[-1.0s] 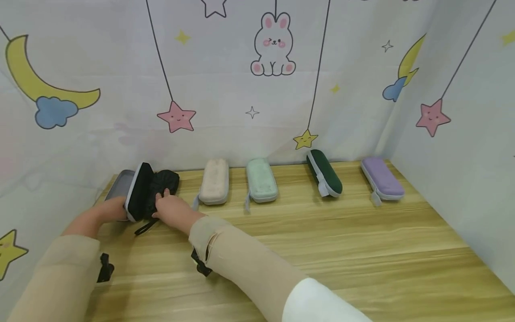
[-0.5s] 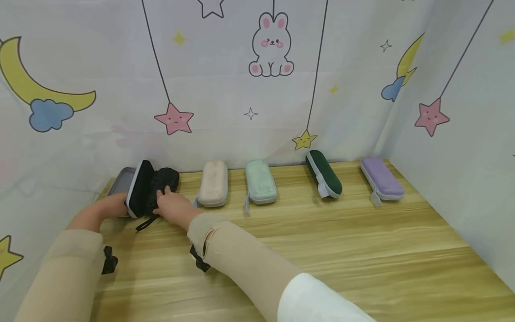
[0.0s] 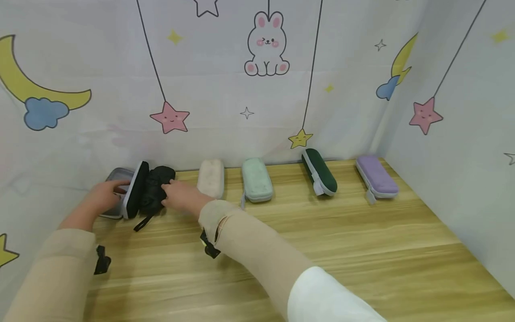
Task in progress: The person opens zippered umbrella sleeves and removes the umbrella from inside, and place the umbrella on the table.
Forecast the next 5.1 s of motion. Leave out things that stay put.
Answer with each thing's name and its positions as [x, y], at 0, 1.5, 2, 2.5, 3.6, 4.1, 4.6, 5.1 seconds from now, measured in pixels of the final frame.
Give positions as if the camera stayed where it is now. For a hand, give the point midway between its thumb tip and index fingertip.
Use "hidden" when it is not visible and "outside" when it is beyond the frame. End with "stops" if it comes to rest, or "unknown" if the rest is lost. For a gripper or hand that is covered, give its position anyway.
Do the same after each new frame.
beige zippered case: [211, 180] [211, 181] [210, 183] [208, 191] [206, 219] [212, 234] [228, 245] [252, 246]
left hand: [122, 186] [206, 191] [202, 195] [198, 205] [191, 225] [191, 235] [209, 240] [230, 238]
right hand: [160, 194] [212, 188] [210, 192] [208, 202] [206, 223] [213, 228] [229, 239] [252, 241]

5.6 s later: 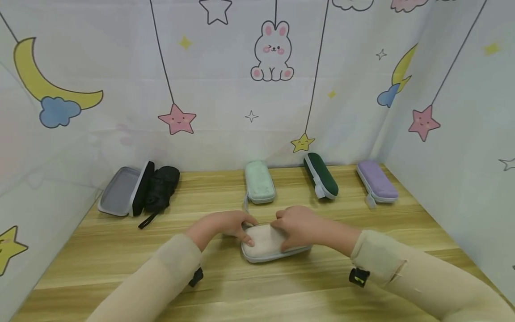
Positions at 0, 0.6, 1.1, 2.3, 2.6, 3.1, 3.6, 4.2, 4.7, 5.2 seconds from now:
beige zippered case: [275, 241] [288, 236] [288, 236] [291, 236] [290, 238] [285, 240] [285, 241] [279, 240] [275, 237] [273, 235]
left hand: [252, 232] [256, 228] [251, 227] [247, 233] [249, 232] [244, 227] [245, 230] [249, 247] [258, 271] [253, 257]
right hand: [272, 237] [285, 233] [285, 233] [277, 231] [275, 230] [279, 236] [282, 239] [274, 237] [269, 234] [264, 253]

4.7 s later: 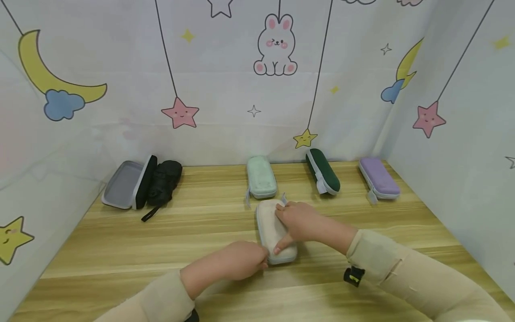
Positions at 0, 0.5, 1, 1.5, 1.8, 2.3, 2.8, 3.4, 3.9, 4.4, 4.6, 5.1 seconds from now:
left hand: [258, 264] [254, 250] [265, 201] [274, 204] [274, 205] [274, 205] [274, 206] [273, 209] [272, 210] [272, 210] [272, 210] [277, 208]
right hand: [270, 228] [265, 247] [263, 258] [262, 262] [268, 267] [279, 270] [289, 267] [294, 244] [289, 221] [287, 221] [282, 230] [260, 261]

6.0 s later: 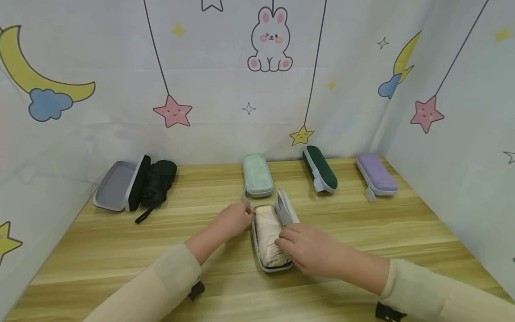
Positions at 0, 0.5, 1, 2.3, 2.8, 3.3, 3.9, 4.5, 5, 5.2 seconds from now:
beige zippered case: [276, 233] [281, 234] [283, 232] [246, 239] [218, 242] [208, 233] [204, 233] [189, 228] [184, 214] [190, 204]
beige folded umbrella: [270, 236] [270, 236] [273, 235] [293, 211] [276, 227] [252, 230] [242, 230] [222, 231] [214, 222] [219, 213]
left hand: [247, 216] [248, 237] [252, 235] [217, 230] [189, 232] [181, 219] [213, 248] [203, 250] [199, 237] [204, 226]
right hand: [275, 242] [263, 233] [263, 229] [285, 203] [265, 219] [243, 221] [237, 235] [218, 240] [211, 229] [214, 220]

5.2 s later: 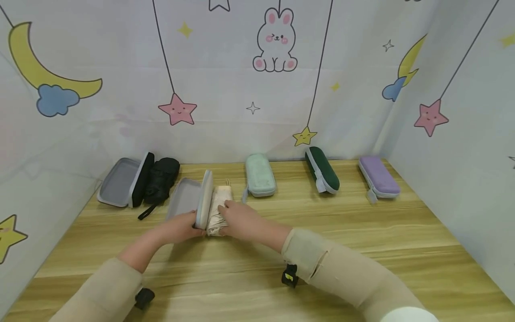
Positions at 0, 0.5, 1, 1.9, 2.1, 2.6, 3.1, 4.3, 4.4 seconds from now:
beige zippered case: [192, 202] [199, 183] [197, 175] [192, 179] stops
beige folded umbrella: [220, 211] [224, 191] [221, 182] stops
mint green zippered case: [261, 175] [261, 175] [261, 175] [261, 175] [261, 175] [259, 177] [258, 178] [266, 205] [268, 208]
left hand: [206, 224] [211, 204] [208, 195] [203, 174] [209, 169] [246, 191] [247, 206] [239, 218] [238, 219]
right hand: [216, 218] [219, 197] [216, 188] [237, 178] [247, 180] [259, 186] [254, 184] [256, 218] [255, 221]

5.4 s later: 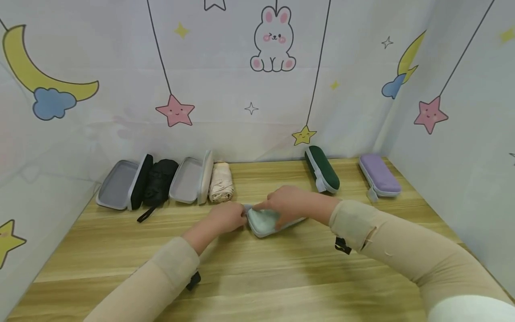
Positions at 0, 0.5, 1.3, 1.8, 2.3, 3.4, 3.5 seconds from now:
mint green zippered case: [278, 216] [284, 217] [273, 222] [268, 221] stops
left hand: [238, 220] [241, 218] [244, 223] [246, 241] [253, 254] [246, 219] [246, 210]
right hand: [260, 218] [258, 210] [259, 209] [254, 207] [252, 207] [259, 252] [259, 252]

